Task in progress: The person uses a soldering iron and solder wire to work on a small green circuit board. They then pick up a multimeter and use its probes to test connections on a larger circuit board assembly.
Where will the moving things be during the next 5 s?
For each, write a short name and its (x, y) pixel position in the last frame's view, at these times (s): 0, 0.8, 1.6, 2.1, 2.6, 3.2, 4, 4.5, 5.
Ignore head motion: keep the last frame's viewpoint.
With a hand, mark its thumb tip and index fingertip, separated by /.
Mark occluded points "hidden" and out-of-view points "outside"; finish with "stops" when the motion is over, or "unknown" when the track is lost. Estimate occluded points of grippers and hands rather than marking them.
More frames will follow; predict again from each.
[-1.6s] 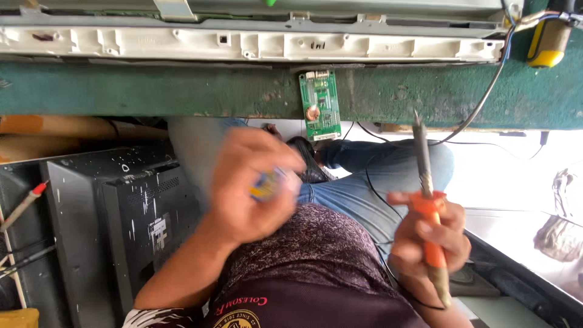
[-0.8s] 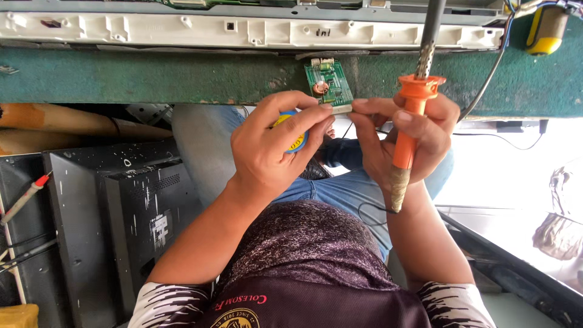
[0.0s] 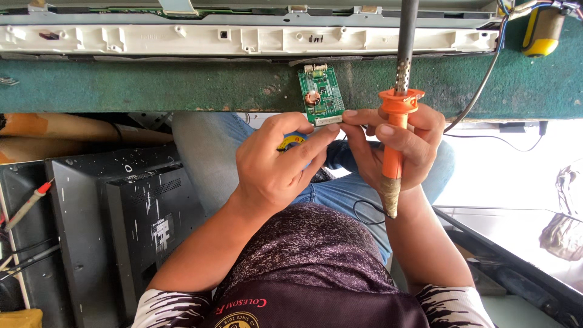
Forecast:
orange-handled soldering iron: (400, 103) (379, 160) (385, 199) (381, 187) stops
blue and yellow solder spool: (291, 148) (296, 185) (298, 158) (304, 155) stops
left hand: (317, 133)/(333, 128) (333, 186)/(331, 179) (320, 143)/(316, 142) (323, 141)/(320, 140) stops
right hand: (354, 122)/(387, 136) (339, 192)/(375, 189) (395, 235)/(404, 218) (385, 216)/(388, 206) (383, 215)/(386, 203) (383, 215)/(387, 204) (386, 218)/(389, 207) (383, 216)/(387, 204) (388, 218)/(390, 206)

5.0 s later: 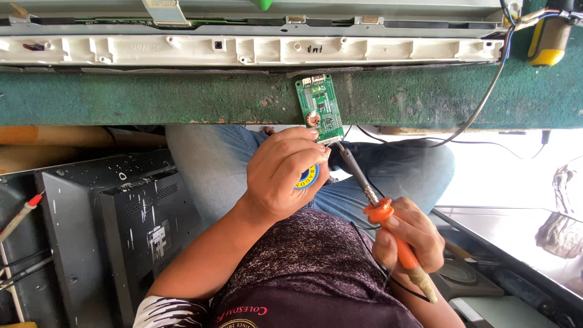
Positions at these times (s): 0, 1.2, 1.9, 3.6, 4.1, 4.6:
orange-handled soldering iron: (381, 212) (455, 224) hidden outside stops
blue and yellow solder spool: (307, 174) (193, 107) (197, 96) (65, 86) stops
left hand: (326, 156)/(322, 155) (224, 109)/(193, 95) (219, 106)/(163, 75) (202, 38)/outside outside (47, 45)/outside
right hand: (388, 234)/(390, 221) (472, 227)/(469, 233) unknown

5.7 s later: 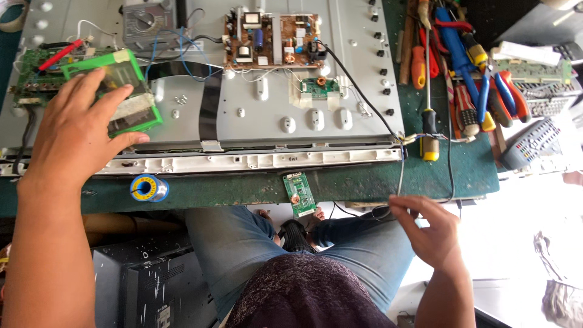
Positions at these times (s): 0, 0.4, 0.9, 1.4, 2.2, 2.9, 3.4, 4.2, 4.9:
left hand: (142, 138)/(125, 88) (159, 141)/(128, 98) (304, 91)/(305, 85) (292, 77)/(296, 72) (302, 104)/(300, 106) (302, 102)/(305, 102) (304, 103)/(307, 103) (306, 103)/(311, 105) (305, 102)/(313, 104)
right hand: (393, 210)/(391, 202) (430, 191)/(430, 183) (348, 118)/(347, 114) (335, 101)/(341, 105) (334, 104)/(336, 102) (345, 94)/(351, 88) (343, 80)/(344, 75) (341, 87)/(344, 86) (358, 86)/(359, 88)

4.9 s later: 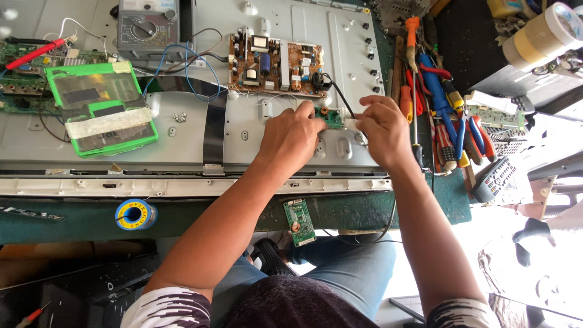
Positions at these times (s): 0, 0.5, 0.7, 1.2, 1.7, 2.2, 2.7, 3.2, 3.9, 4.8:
strip of masking tape: (351, 123) (395, 99) (393, 107) (383, 138) (372, 168) stops
left hand: (311, 132)/(317, 134) (315, 126)/(318, 121) (312, 119)/(314, 114) (314, 119)/(316, 113) (311, 116)/(312, 111) (293, 119)/(293, 120) (291, 120)/(293, 119) (297, 112)/(306, 100) (325, 130)/(326, 123) (326, 132)/(326, 125)
right hand: (361, 122)/(361, 123) (404, 103)/(409, 99) (398, 110)/(404, 106) (400, 157)/(401, 157) (377, 168)/(379, 167) (375, 174)/(376, 160) (343, 132)/(343, 129) (360, 103)/(360, 96) (357, 113)/(356, 106) (353, 113)/(359, 113)

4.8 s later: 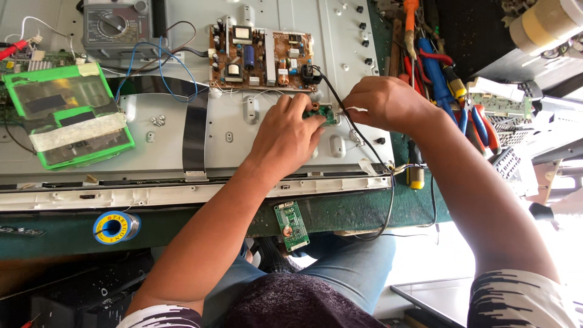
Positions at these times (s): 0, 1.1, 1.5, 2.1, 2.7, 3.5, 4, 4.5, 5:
left hand: (318, 131)/(318, 124) (319, 135)/(319, 124) (319, 134)/(318, 124) (317, 134)/(317, 127) (317, 136)/(318, 125) (319, 136)/(320, 124) (318, 137)/(319, 124) (276, 108)/(281, 106) (273, 110)/(276, 106)
right hand: (347, 109)/(353, 109) (346, 109)/(347, 105) (343, 112)/(348, 106) (345, 105)/(346, 97) (342, 103)/(341, 97) (344, 80)/(345, 77) (341, 96)/(337, 84) (339, 125)/(333, 98) (327, 130)/(326, 104)

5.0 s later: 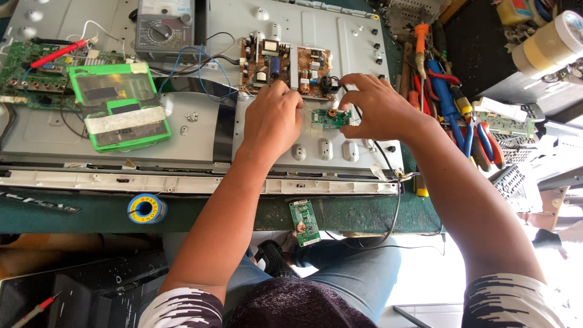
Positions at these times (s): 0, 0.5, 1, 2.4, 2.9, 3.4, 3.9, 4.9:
left hand: (294, 112)/(297, 109) (295, 117)/(299, 115) (303, 126)/(303, 123) (302, 125)/(303, 129) (302, 126)/(303, 129) (301, 124)/(304, 128) (306, 122)/(308, 120) (325, 133)/(311, 132)
right hand: (342, 133)/(342, 109) (341, 137)/(350, 111) (346, 135)/(351, 113) (334, 132)/(346, 116) (333, 136)/(345, 119) (337, 113)/(342, 111) (342, 112)/(345, 116) (345, 112)/(348, 112)

